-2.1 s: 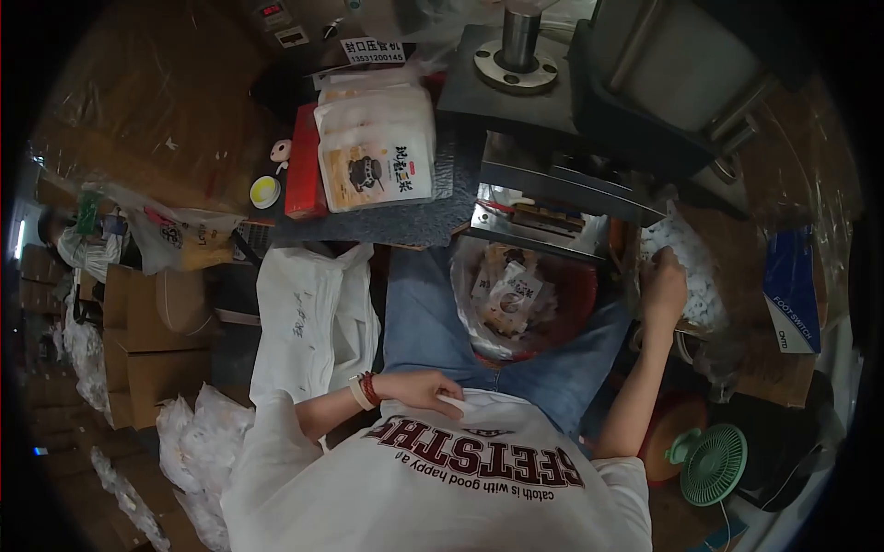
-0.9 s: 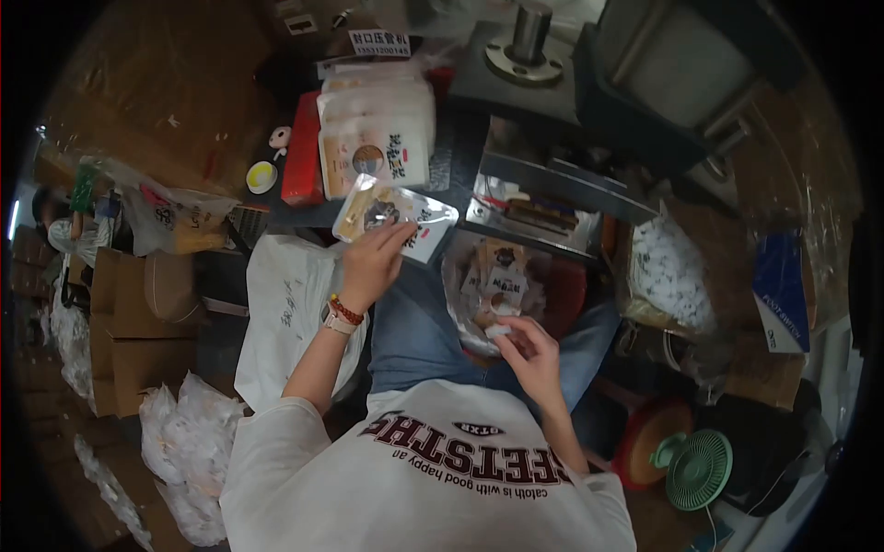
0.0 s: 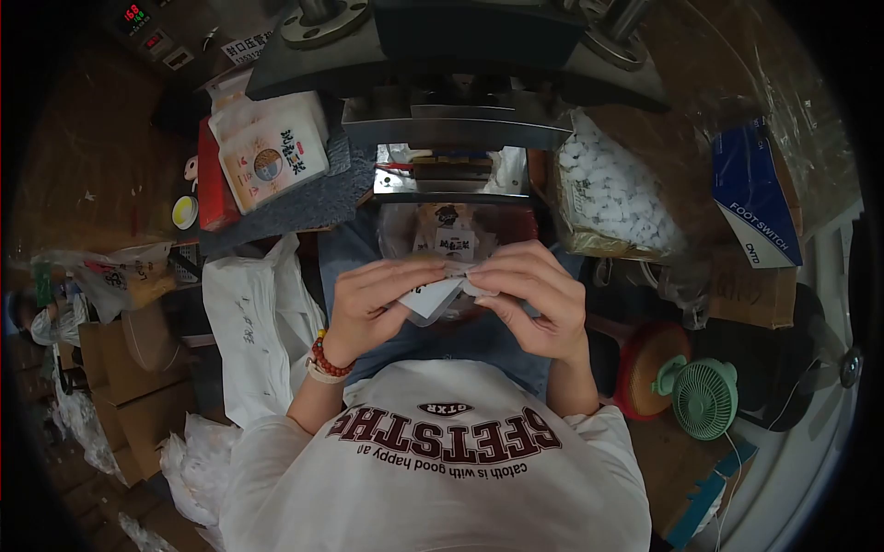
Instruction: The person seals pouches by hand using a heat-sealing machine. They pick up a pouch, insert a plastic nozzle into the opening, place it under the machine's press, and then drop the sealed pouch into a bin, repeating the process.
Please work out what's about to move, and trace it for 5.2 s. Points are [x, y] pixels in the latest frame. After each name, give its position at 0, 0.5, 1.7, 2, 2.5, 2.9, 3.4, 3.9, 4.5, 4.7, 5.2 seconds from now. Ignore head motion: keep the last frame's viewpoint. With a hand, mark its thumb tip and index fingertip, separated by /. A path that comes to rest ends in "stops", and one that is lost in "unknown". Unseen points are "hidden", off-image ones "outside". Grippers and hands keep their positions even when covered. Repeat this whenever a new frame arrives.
printed plastic pouch: [431, 287] [451, 224] hidden hidden hidden hidden hidden hidden hidden hidden hidden
printed plastic pouch: [274, 160] [274, 160] [445, 266] [451, 221] [446, 214] [446, 214] hidden hidden hidden hidden hidden
printed plastic pouch: hidden hidden [269, 160] [269, 160] [300, 195] [349, 263] [447, 232] [463, 237] [367, 325] stops
white plastic nozzle: hidden hidden [455, 208] [452, 204] [446, 195] [439, 187] hidden hidden hidden hidden hidden
white plastic nozzle: hidden hidden hidden hidden [583, 193] [527, 178] [463, 166] hidden hidden hidden hidden
left hand: [415, 293]/[437, 275] [440, 183]/[452, 190] [439, 247]/[445, 245] [444, 183]/[453, 186] [338, 231]/[322, 188] [376, 278]/[393, 254] [449, 195]/[457, 199] [445, 211]/[455, 211] [335, 303]/[347, 293] stops
right hand: [481, 294]/[477, 272] [571, 179]/[576, 164] [474, 232]/[481, 187] [581, 193]/[587, 174] [571, 193]/[583, 173] [414, 294]/[411, 269] [593, 174]/[606, 158] [527, 247]/[525, 243] [465, 259]/[474, 250] [457, 255]/[474, 241] [476, 244]/[485, 227]

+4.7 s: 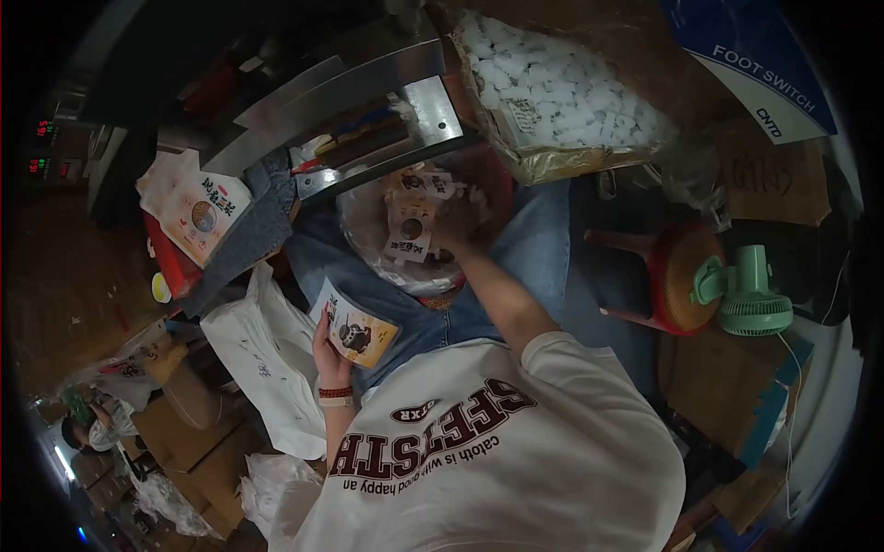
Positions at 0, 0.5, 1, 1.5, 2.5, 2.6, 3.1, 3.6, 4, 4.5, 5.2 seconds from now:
printed plastic pouch: [354, 326] [349, 325] [141, 387] [209, 321] [319, 217] [311, 217] [307, 213] hidden hidden hidden hidden
printed plastic pouch: [206, 214] [206, 214] [206, 214] [206, 214] [206, 214] [206, 214] [263, 249] [369, 253] [360, 210] [347, 202] hidden
printed plastic pouch: hidden hidden hidden hidden hidden hidden [192, 216] [192, 216] [192, 216] [238, 250] [354, 270]
white plastic nozzle: hidden hidden hidden hidden hidden hidden [360, 204] [368, 184] hidden hidden hidden
white plastic nozzle: hidden hidden hidden hidden hidden hidden hidden hidden hidden [467, 126] [366, 233]
left hand: [322, 316]/[332, 302] [321, 312]/[334, 299] [210, 329]/[184, 327] [278, 291]/[271, 267] [349, 165]/[366, 160] [336, 171]/[348, 163] [272, 282]/[267, 251] [367, 244]/[373, 235] [346, 164]/[364, 159] [267, 277]/[260, 248] [369, 266]/[368, 246]
right hand: [438, 217]/[451, 197] [456, 198]/[461, 177] [455, 218]/[452, 205] [376, 278]/[363, 251] [502, 107]/[493, 78] [510, 111]/[499, 81] [368, 229]/[354, 184] [384, 206]/[336, 166] [500, 89]/[492, 71] [461, 131]/[460, 98] [373, 241]/[357, 216]

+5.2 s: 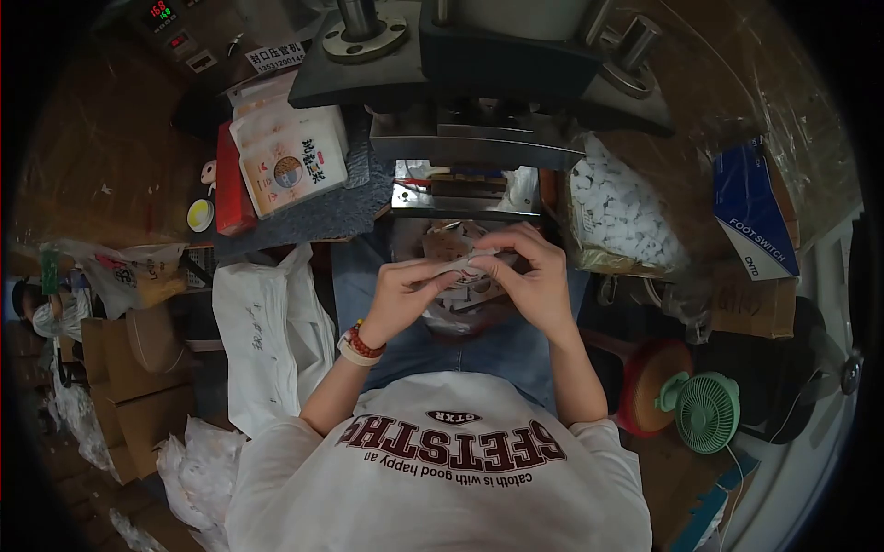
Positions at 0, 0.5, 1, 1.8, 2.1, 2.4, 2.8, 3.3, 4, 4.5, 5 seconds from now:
printed plastic pouch: [463, 280] [464, 272] [469, 243] [463, 226] hidden hidden hidden hidden hidden hidden hidden
printed plastic pouch: [294, 168] [294, 168] [294, 168] [327, 228] [381, 258] [457, 280] [464, 241] [455, 233] hidden hidden hidden
printed plastic pouch: hidden hidden hidden [292, 168] [292, 168] [292, 168] [292, 168] [311, 223] [470, 280] [469, 238] [462, 235]
printed plastic pouch: hidden hidden hidden hidden hidden hidden hidden [294, 168] [294, 168] [294, 168] [337, 226]
white plastic nozzle: [478, 258] [490, 258] [470, 178] hidden hidden hidden hidden hidden hidden hidden hidden
white plastic nozzle: hidden hidden hidden [594, 187] [443, 260] [478, 219] hidden hidden hidden hidden hidden
white plastic nozzle: hidden hidden hidden hidden hidden hidden hidden [584, 218] [479, 214] hidden hidden
left hand: [445, 285]/[451, 269] [438, 277]/[450, 260] [458, 209]/[466, 220] [334, 256]/[344, 223] [381, 278]/[407, 246] [462, 268]/[464, 263] [466, 198]/[475, 201] [348, 258]/[346, 223] [466, 259]/[466, 266] [457, 197]/[461, 204] [338, 256]/[348, 234]
right hand: [479, 266]/[479, 243] [494, 270]/[495, 247] [603, 195]/[607, 181] [602, 191]/[594, 176] [455, 278]/[446, 249] [502, 245]/[511, 206] [589, 212]/[591, 196] [580, 223]/[589, 201] [502, 244]/[532, 188] [582, 204]/[584, 189] [572, 221]/[586, 203]

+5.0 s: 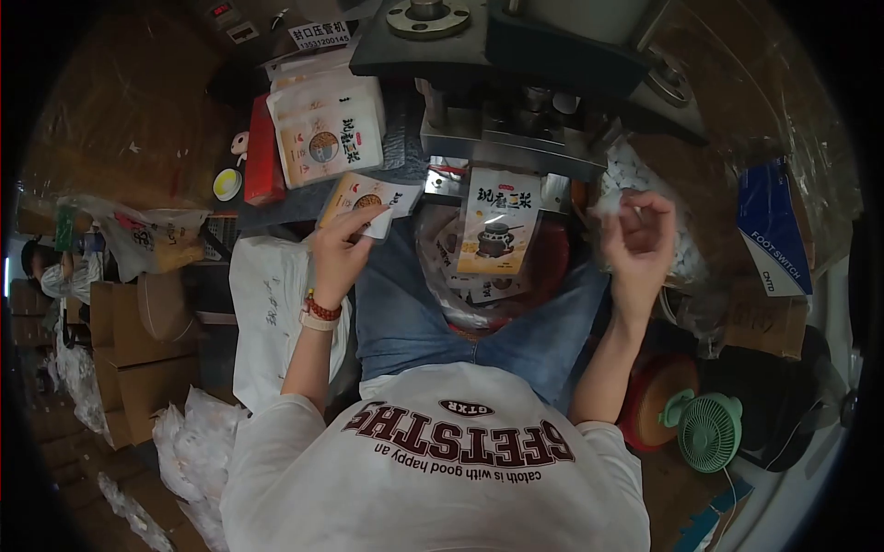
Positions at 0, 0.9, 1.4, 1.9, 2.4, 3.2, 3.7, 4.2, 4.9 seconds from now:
printed plastic pouch: [369, 206] [498, 229] [497, 218] hidden hidden hidden hidden hidden hidden
printed plastic pouch: [330, 145] [330, 145] [353, 200] [441, 250] [498, 226] [485, 221] hidden hidden hidden
printed plastic pouch: hidden hidden [331, 143] [331, 143] [331, 143] [396, 221] [493, 251] [497, 223] hidden
printed plastic pouch: hidden hidden hidden hidden hidden [331, 144] [331, 144] [331, 144] [364, 158]
white plastic nozzle: hidden hidden [626, 212] [496, 264] hidden hidden hidden hidden hidden
white plastic nozzle: hidden hidden hidden hidden hidden [496, 243] [505, 188] hidden hidden
left hand: [368, 235]/[380, 214] [497, 184]/[504, 192] [370, 234]/[369, 201] [427, 265]/[456, 245] [493, 188]/[501, 197] [397, 249]/[417, 224] [497, 216]/[503, 221] [461, 181]/[465, 179] [395, 202]/[406, 176]
right hand: [606, 219]/[620, 203] [608, 207]/[616, 195] [632, 196]/[632, 192] [495, 283]/[500, 251] [618, 204]/[625, 191] [500, 254]/[503, 236] [600, 217]/[617, 196] [613, 225]/[612, 207] [536, 260]/[541, 238]

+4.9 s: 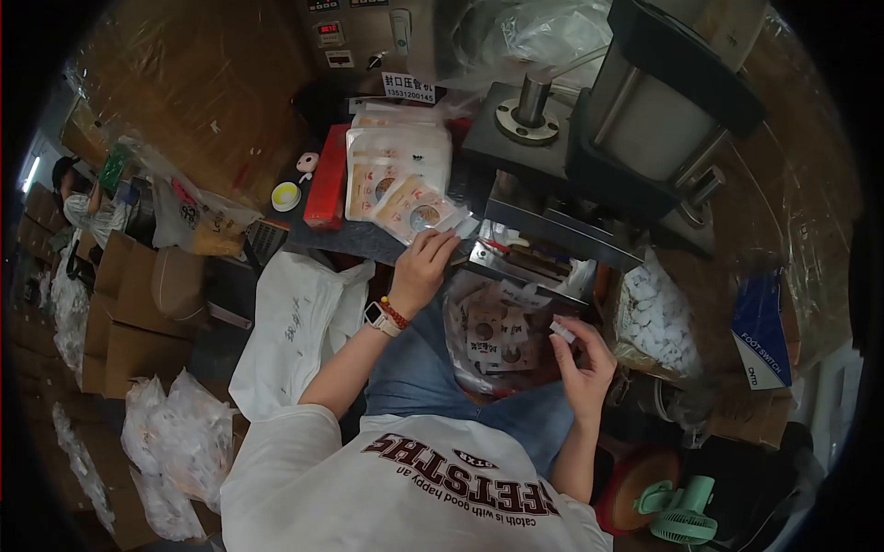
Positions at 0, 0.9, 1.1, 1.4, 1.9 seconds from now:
printed plastic pouch: [424, 215] [418, 215] [418, 222] [424, 269] [511, 340]
white plastic nozzle: [562, 331] [529, 351] [501, 360] [504, 343] [538, 320]
left hand: [442, 262]/[458, 242] [447, 308]/[470, 291] [436, 279]/[439, 233] [418, 300]/[437, 274] [497, 342]/[499, 337]
right hand: [558, 338]/[567, 320] [523, 361]/[527, 343] [495, 368]/[500, 351] [503, 352]/[507, 335] [532, 336]/[552, 296]

